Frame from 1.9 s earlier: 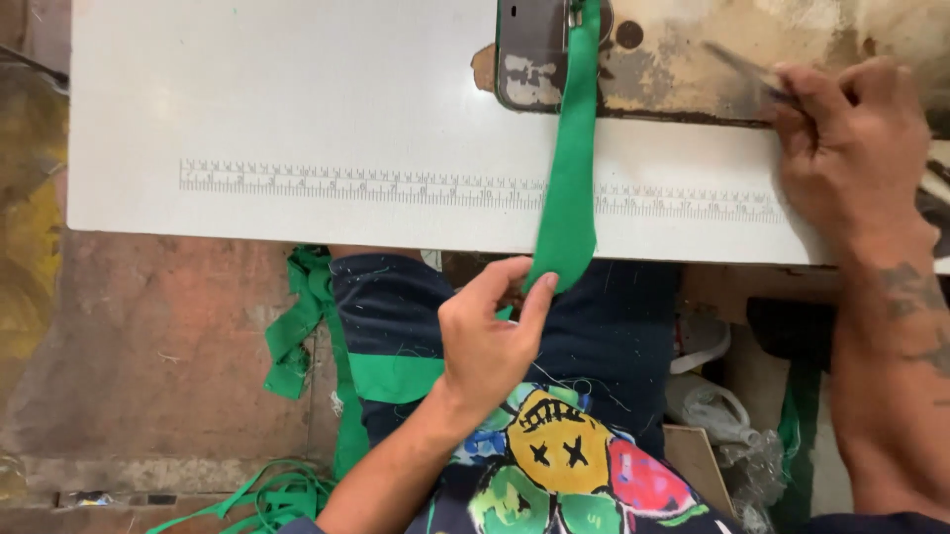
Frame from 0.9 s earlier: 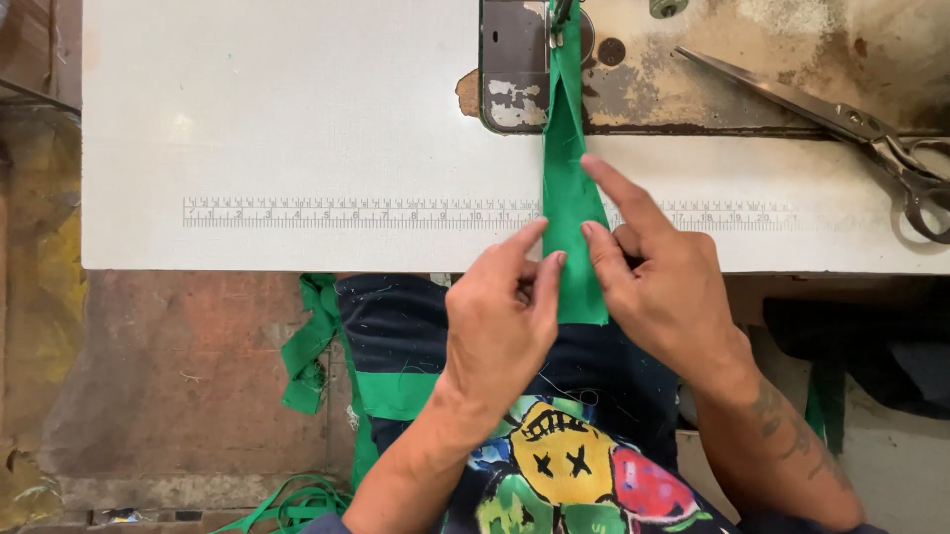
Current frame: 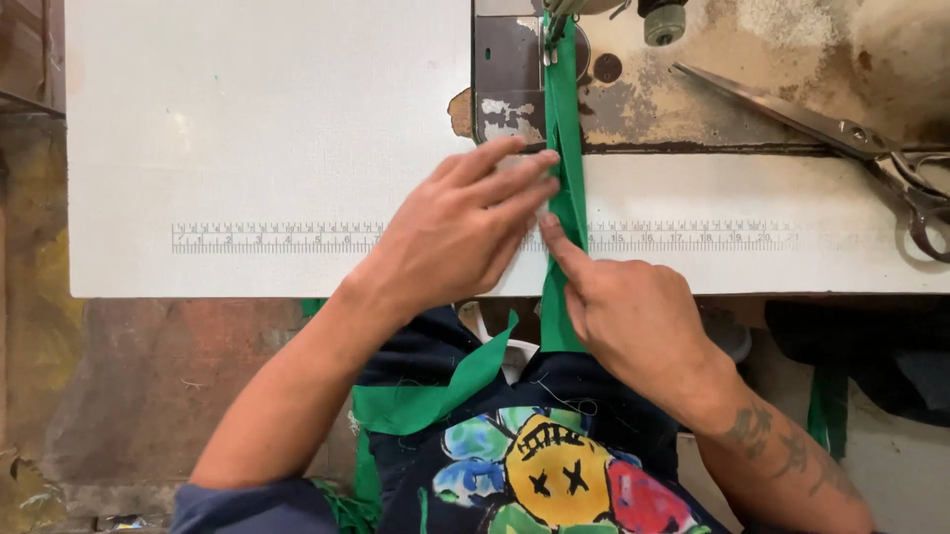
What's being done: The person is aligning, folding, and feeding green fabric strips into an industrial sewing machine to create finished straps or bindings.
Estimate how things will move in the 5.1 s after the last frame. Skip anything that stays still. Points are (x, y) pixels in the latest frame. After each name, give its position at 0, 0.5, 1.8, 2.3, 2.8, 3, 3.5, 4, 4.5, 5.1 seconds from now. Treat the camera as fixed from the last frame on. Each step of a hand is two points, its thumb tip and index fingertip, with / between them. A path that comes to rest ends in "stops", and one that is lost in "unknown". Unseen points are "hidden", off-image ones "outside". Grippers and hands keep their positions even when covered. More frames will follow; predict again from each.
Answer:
green fabric strip: (566, 178) (560, 139) (537, 55) (545, 128) (544, 175) (553, 170) (563, 162) (558, 141) (557, 132) (559, 125)
left hand: (535, 227)/(558, 189) (538, 243)/(557, 197) (530, 158)/(552, 130) (526, 225)/(509, 222) (554, 246)/(553, 236) (539, 262)/(554, 279) (539, 283)/(560, 242) (521, 300)/(561, 252) (523, 302)/(564, 253) unknown
right hand: (570, 281)/(541, 213) (571, 207)/(570, 119) (570, 158)/(555, 83) (578, 196)/(603, 166) (582, 217)/(602, 173) (577, 229)/(584, 207) (578, 234)/(599, 231) (579, 247)/(576, 244) (566, 258)/(569, 245) (549, 282)/(556, 257)

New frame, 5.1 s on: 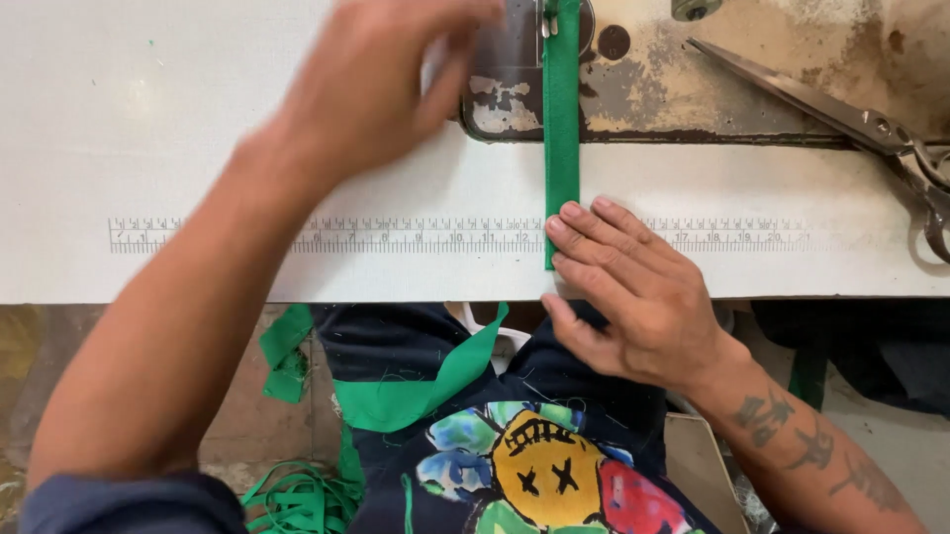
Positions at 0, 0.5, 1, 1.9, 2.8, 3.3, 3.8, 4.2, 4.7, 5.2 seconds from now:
green fabric strip: (561, 133) (573, 25) outside outside outside stops
green fabric strip: (416, 398) (416, 398) (416, 398) (416, 398) (596, 399) outside (580, 309) (516, 473) (671, 498) (473, 251)
right hand: (539, 294)/(548, 266) (549, 221)/(566, 195) (548, 134)/(556, 95) (580, 88)/outside unknown

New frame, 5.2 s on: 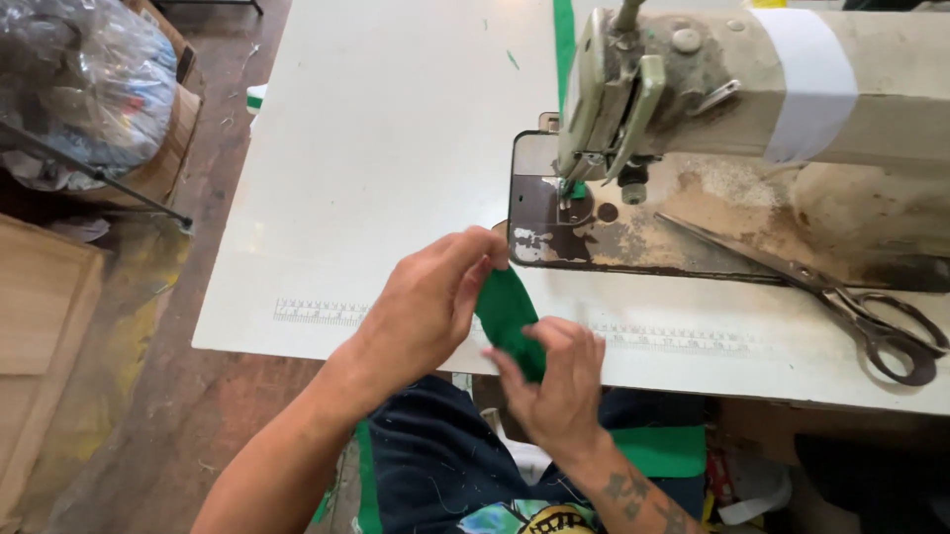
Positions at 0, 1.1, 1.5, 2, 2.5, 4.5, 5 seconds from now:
green fabric strip: (512, 319) (510, 314) (513, 314) (506, 309) (502, 304) (473, 381) (525, 319)
left hand: (476, 264)/(495, 263) (469, 314)/(468, 313) (468, 319)/(465, 298) (459, 320)/(462, 270) (458, 300)/(452, 261) (446, 220)/(418, 197) (516, 311)/(491, 273)
right hand: (487, 356)/(527, 335) (512, 353)/(526, 350) (529, 340)/(534, 342) (549, 326)/(486, 331) (555, 351)/(497, 337) outside (473, 404)/(526, 381)

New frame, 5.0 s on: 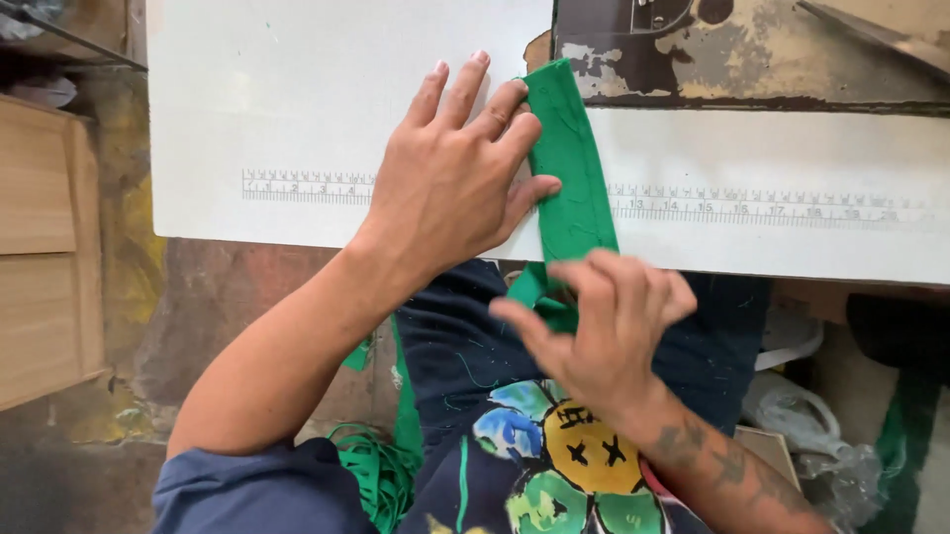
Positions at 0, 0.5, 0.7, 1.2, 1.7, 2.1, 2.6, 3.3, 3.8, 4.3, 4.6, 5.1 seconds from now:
green fabric strip: (572, 193) (580, 181) (579, 182) (584, 214) (593, 223) (593, 216) (618, 202) (620, 200) (641, 186) (648, 150) (649, 145) (643, 143)
left hand: (556, 180)/(521, 123) (557, 165)/(521, 118) (557, 186)/(522, 113) (572, 248)/(547, 179) (581, 240)/(576, 168) (590, 239)/(586, 161) (613, 234)/(613, 140) (593, 194)/(618, 134) (608, 206)/(635, 115) (617, 122)/(652, 15) (618, 120)/(650, 36) (611, 114)/(642, 45)
right hand: (500, 307)/(570, 277) (572, 255)/(586, 272) (578, 264)/(595, 295) (633, 301)/(636, 287) (605, 299)/(592, 257) (600, 233)/(594, 171) (624, 205)/(625, 140) (622, 206)/(618, 139) (635, 188)/(628, 100) (675, 86)/(660, 12) (673, 82)/(656, 11) (696, 64)/(697, 8)

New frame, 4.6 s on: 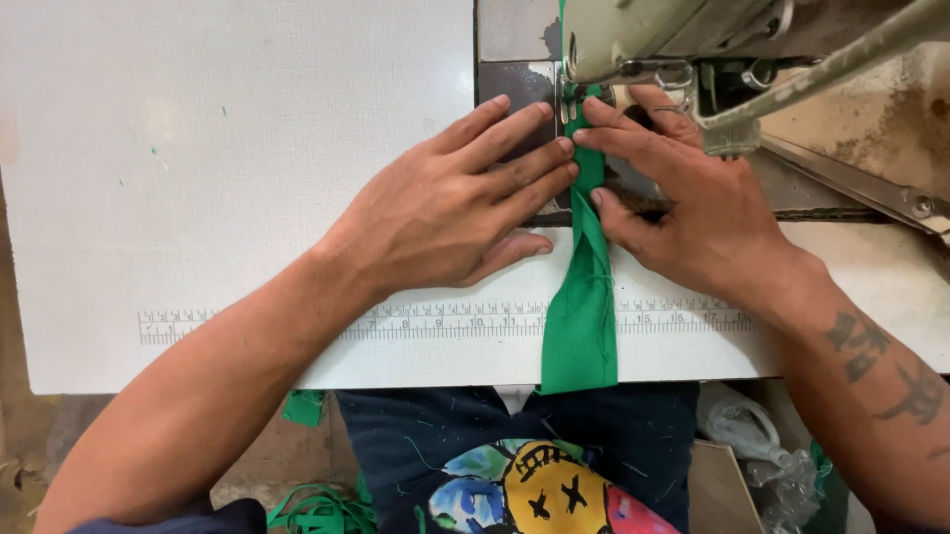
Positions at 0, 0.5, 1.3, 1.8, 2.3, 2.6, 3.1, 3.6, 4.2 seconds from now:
green fabric strip: (585, 267) (578, 271) (588, 330) (588, 321) (586, 338) (584, 307) (589, 290) (584, 255) (586, 232)
left hand: (552, 248)/(576, 165) (545, 245)/(569, 183) (563, 445)/(565, 429) (574, 449)/(573, 427) (551, 374)/(575, 316) (559, 377)/(577, 314) (561, 378)/(581, 312) (559, 371)/(574, 303) (554, 270)/(572, 204)
right hand: (603, 198)/(579, 136) (623, 200)/(618, 145) (602, 400)/(596, 345) (599, 394)/(571, 347) (609, 407)/(590, 373) (554, 447)/(559, 412) (575, 338)/(580, 266) (563, 336)/(569, 249) (577, 240)/(571, 154)

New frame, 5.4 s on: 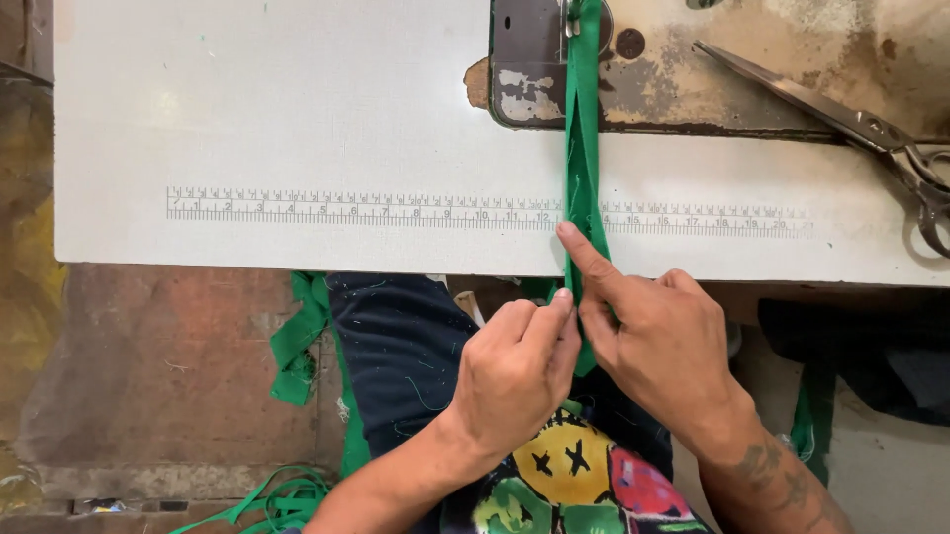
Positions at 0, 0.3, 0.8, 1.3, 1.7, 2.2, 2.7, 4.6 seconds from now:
green fabric strip: (583, 200) (581, 205) (574, 243) (585, 174) (585, 165) (587, 161) (588, 163) (596, 287)
left hand: (571, 310)/(564, 309) (568, 311)/(562, 316) (556, 257)/(581, 202) (554, 246)/(575, 200) (552, 249)/(581, 192) (551, 247)/(579, 202) (534, 264)/(580, 220) (645, 383)/(660, 368)
right hand: (595, 290)/(565, 229) (581, 296)/(563, 236) (602, 333)/(618, 280) (584, 230)/(585, 145) (587, 229)/(587, 143) (585, 232)/(589, 144) (583, 242)/(579, 164) unknown

